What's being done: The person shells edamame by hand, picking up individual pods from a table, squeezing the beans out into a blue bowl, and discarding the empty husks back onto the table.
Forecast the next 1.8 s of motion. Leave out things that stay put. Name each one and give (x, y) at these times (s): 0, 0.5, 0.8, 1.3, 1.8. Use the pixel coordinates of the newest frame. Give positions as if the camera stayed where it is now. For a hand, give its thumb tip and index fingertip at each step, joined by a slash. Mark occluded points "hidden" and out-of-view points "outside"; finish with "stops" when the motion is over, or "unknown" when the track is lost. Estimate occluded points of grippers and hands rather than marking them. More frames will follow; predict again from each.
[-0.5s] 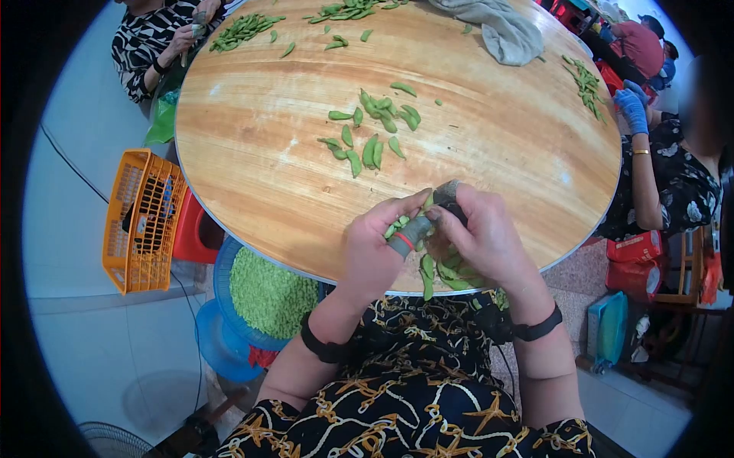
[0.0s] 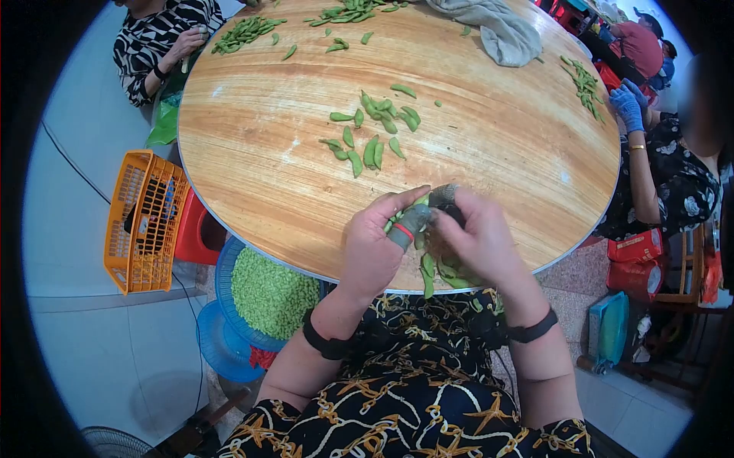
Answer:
green edamame pod: (422, 203) (424, 217) (426, 224) (426, 208) hidden
handful of shelled edamame beans: (392, 223) (404, 238) (397, 246) (325, 220) hidden
left hand: (420, 220)/(424, 192) (435, 233)/(410, 189) (424, 236)/(430, 209) (336, 225)/(341, 205) (252, 284)/(247, 269)
right hand: (434, 216)/(439, 214) (426, 197)/(417, 198) (426, 198)/(420, 198) (429, 182)/(426, 179) (400, 150)/(413, 140)

